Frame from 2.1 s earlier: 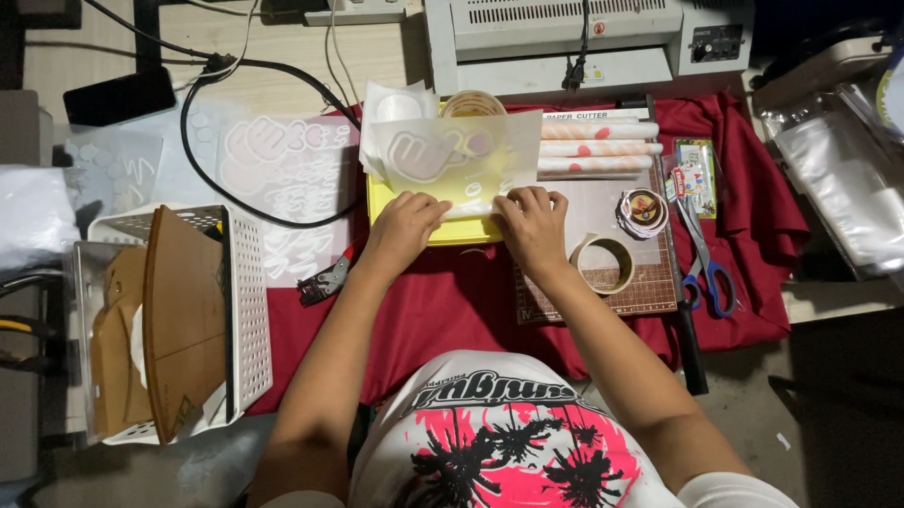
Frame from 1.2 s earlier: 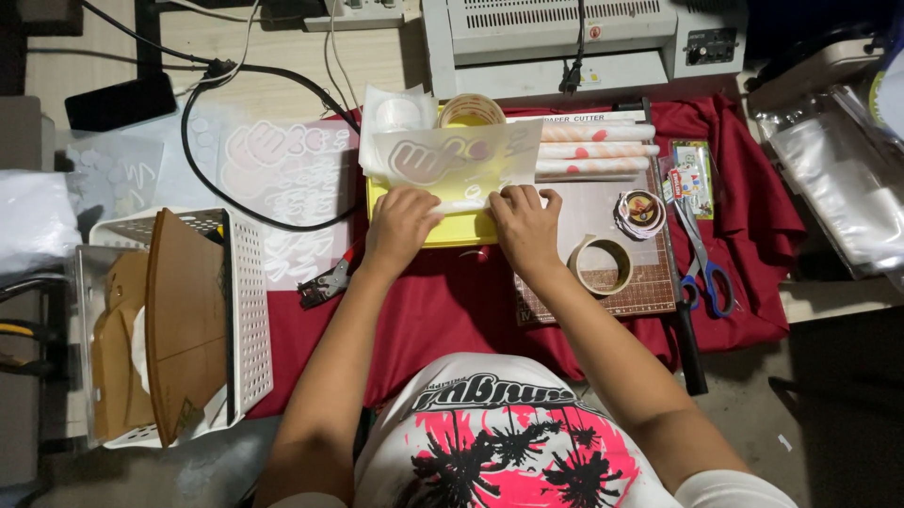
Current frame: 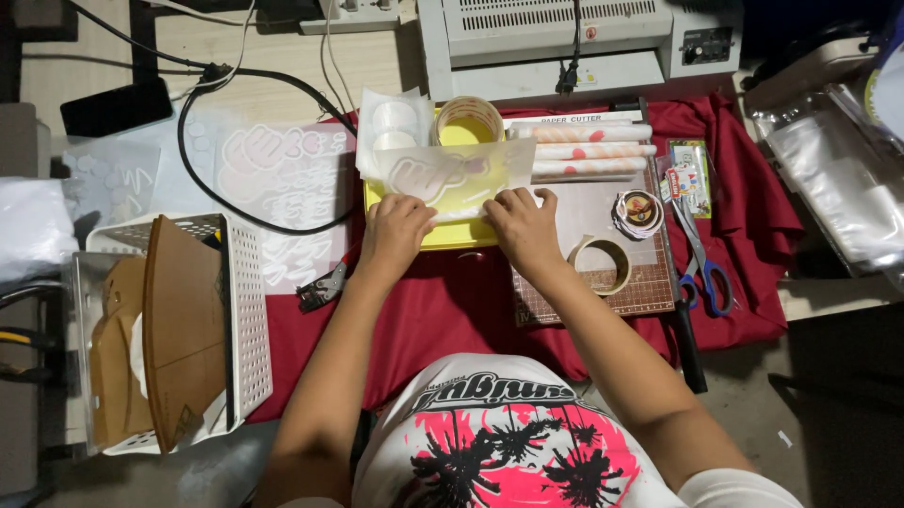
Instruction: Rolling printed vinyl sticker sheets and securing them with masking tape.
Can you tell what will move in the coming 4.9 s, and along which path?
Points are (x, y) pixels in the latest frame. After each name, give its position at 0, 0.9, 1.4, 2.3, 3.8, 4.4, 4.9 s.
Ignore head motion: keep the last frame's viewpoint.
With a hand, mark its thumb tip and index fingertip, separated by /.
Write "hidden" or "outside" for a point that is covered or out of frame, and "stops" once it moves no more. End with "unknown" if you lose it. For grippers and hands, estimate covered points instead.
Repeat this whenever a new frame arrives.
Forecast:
translucent printed vinyl sticker sheet with pink spot: (458, 181) (457, 187) (458, 190) (458, 191) (460, 198) stops

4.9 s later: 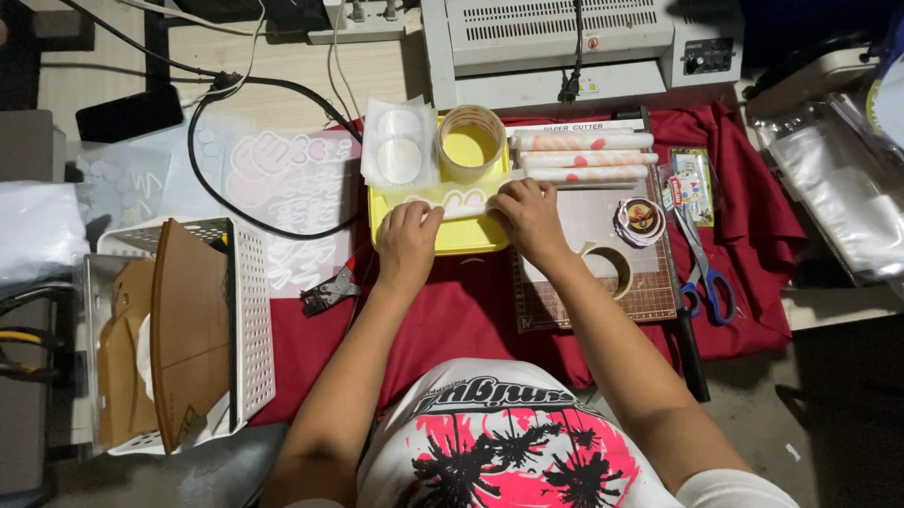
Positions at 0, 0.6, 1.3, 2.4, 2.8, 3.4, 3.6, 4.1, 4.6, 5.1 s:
translucent printed vinyl sticker sheet with pink spot: (462, 203) (463, 203) (464, 209) (465, 220) (466, 216) (467, 210) (467, 208) (464, 207) (487, 217) (486, 243)
left hand: (432, 224)/(439, 211) (431, 219)/(437, 201) (434, 218)/(438, 204) (435, 228)/(440, 215) (432, 228)/(442, 207) (432, 223)/(436, 209) (431, 219)/(436, 203) (440, 218)/(435, 200) (478, 236)/(474, 216) (485, 245)/(500, 249)
right hand: (494, 216)/(492, 203) (495, 210)/(494, 193) (493, 210)/(492, 198) (493, 227)/(496, 216) (493, 220)/(497, 209) (491, 217)/(496, 201) (493, 216)/(495, 197) (499, 209)/(493, 196) (519, 209)/(512, 195) (521, 191)/(517, 165)

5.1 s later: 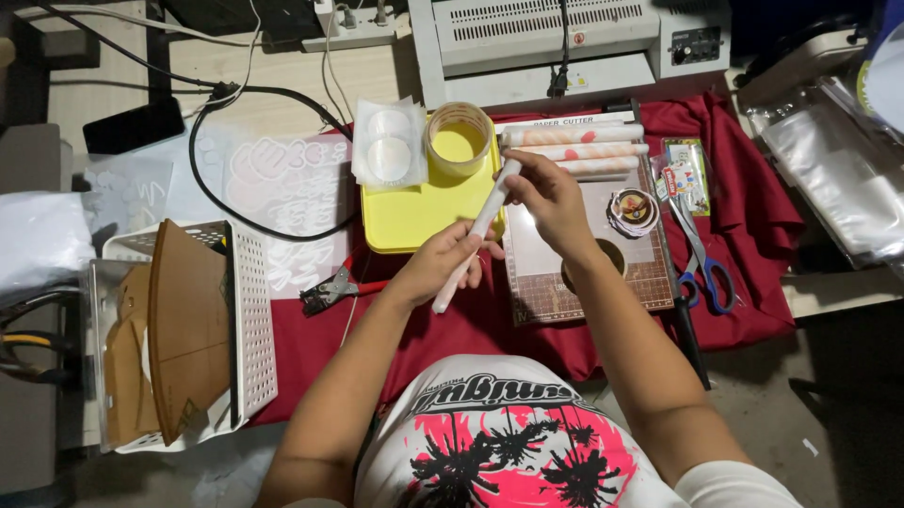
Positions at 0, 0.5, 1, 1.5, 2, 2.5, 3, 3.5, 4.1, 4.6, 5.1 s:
translucent printed vinyl sticker sheet with pink spot: (476, 234) (479, 238) (452, 237) (498, 255) (503, 233) (499, 232) (502, 244) (498, 249) (508, 247) (484, 242) (470, 242)
beige masking tape roll: (593, 264) (593, 264) (593, 264) (599, 264) (553, 273) (533, 281) (533, 287) (530, 299) (526, 296) (506, 291) (492, 290)
blue-handled scissors: (698, 254) (698, 254) (698, 254) (698, 254) (698, 254) (698, 254) (698, 254) (698, 254) (724, 273) (631, 275) (593, 266)
left hand: (476, 237)/(491, 240) (484, 229)/(503, 234) (459, 235)/(470, 238) (503, 254)/(514, 249) (509, 251)/(530, 239) (523, 251)/(524, 246) (519, 254)/(528, 254) (522, 256)/(521, 260) (532, 254)/(529, 255) (517, 265)/(506, 243) (499, 266)/(492, 239)
right hand: (509, 182)/(503, 156) (513, 178)/(511, 155) (612, 208)/(612, 197) (623, 247)/(625, 237) (564, 244)/(559, 237) (542, 251)/(540, 246) (540, 263)/(541, 262) (647, 262)/(650, 252) (716, 299)/(741, 283) (672, 331)/(658, 272) (635, 308)/(618, 269)

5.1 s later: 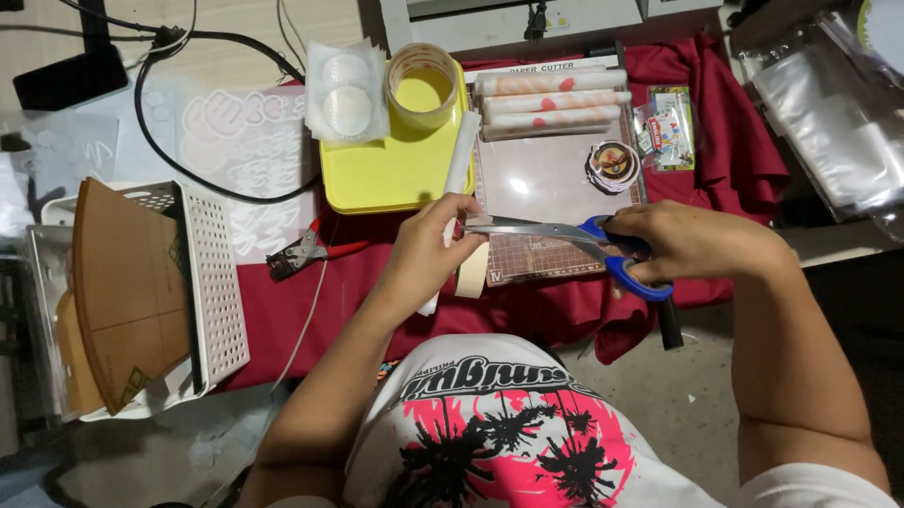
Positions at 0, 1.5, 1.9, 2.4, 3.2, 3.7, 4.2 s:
translucent printed vinyl sticker sheet with pink spot: (449, 212) (462, 216) (469, 215) (528, 219) (471, 207) stops
beige masking tape roll: (473, 264) (480, 274) (494, 269) (547, 271) (563, 237) stops
blue-handled scissors: (582, 236) (597, 244) (675, 212) (688, 216) stops
left hand: (481, 237)/(473, 208) (495, 246)/(486, 219) (504, 242)/(497, 211) (552, 249)/(551, 220) (504, 226)/(497, 202) (507, 232)/(502, 207) (500, 230)/(498, 177)
right hand: (625, 279)/(608, 237) (643, 274)/(616, 234) (678, 253)/(687, 200) (676, 255)/(704, 235) (584, 221)/(588, 213) (542, 208)/(537, 195) (511, 183)/(515, 174)

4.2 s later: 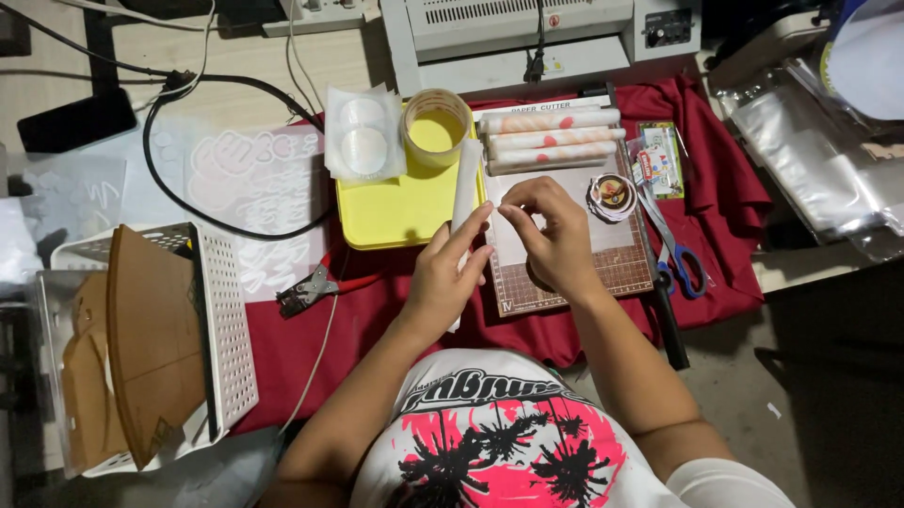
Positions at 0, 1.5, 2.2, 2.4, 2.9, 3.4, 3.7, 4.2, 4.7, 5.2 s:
translucent printed vinyl sticker sheet with pink spot: (462, 234) (479, 244) (476, 237) (465, 228) (471, 227) (473, 224) (476, 227) (484, 230) (495, 222) (469, 243)
left hand: (494, 255)/(490, 206) (472, 243)/(483, 229) (478, 253)/(491, 226) (470, 247)/(474, 206) (476, 252)/(474, 208) (476, 257)/(463, 213) (474, 263)/(450, 206) (478, 271)/(455, 207) (467, 251)/(451, 193) (481, 251)/(469, 232)
right hand: (503, 211)/(507, 204) (499, 201)/(517, 164) (510, 191)/(531, 147) (527, 199)/(521, 198) (484, 232)/(491, 232) (487, 235)/(493, 230) (485, 239)/(489, 235) (493, 241)/(480, 236) (493, 248)/(502, 236) (483, 253)/(495, 240)

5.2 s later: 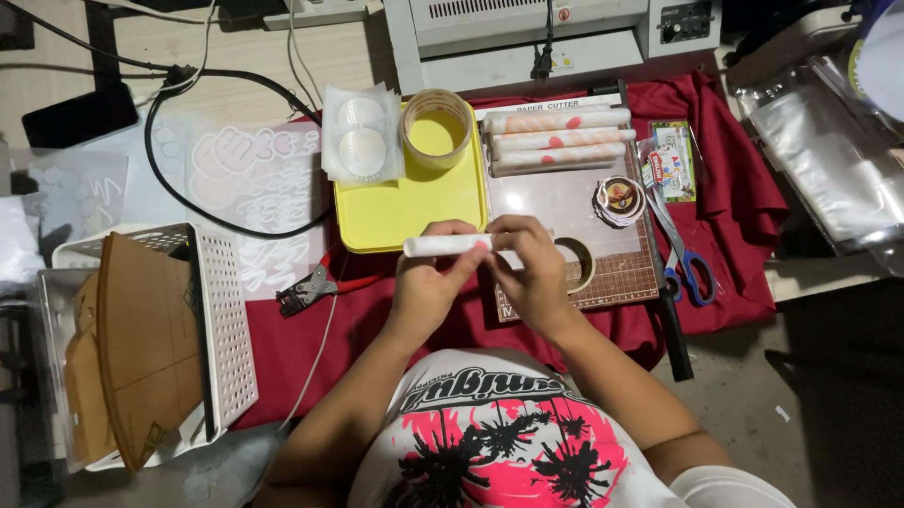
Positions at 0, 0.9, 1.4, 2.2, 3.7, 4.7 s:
translucent printed vinyl sticker sheet with pink spot: (470, 246) (492, 224) (548, 126) (553, 117) stops
translucent vinyl sticker sheet with white lettering: (258, 207) (258, 207) (258, 207) (258, 207) (251, 176) (362, 167)
left hand: (482, 254)/(470, 234) (479, 237)/(480, 219) (452, 225)/(459, 216) (342, 223)/(339, 214) (294, 172)/(289, 176) (419, 214)/(386, 199)
right hand: (486, 255)/(497, 243) (511, 224)/(512, 202) (559, 132)/(558, 111) (409, 212)/(405, 197) (421, 207)/(410, 188) (432, 209)/(423, 172)

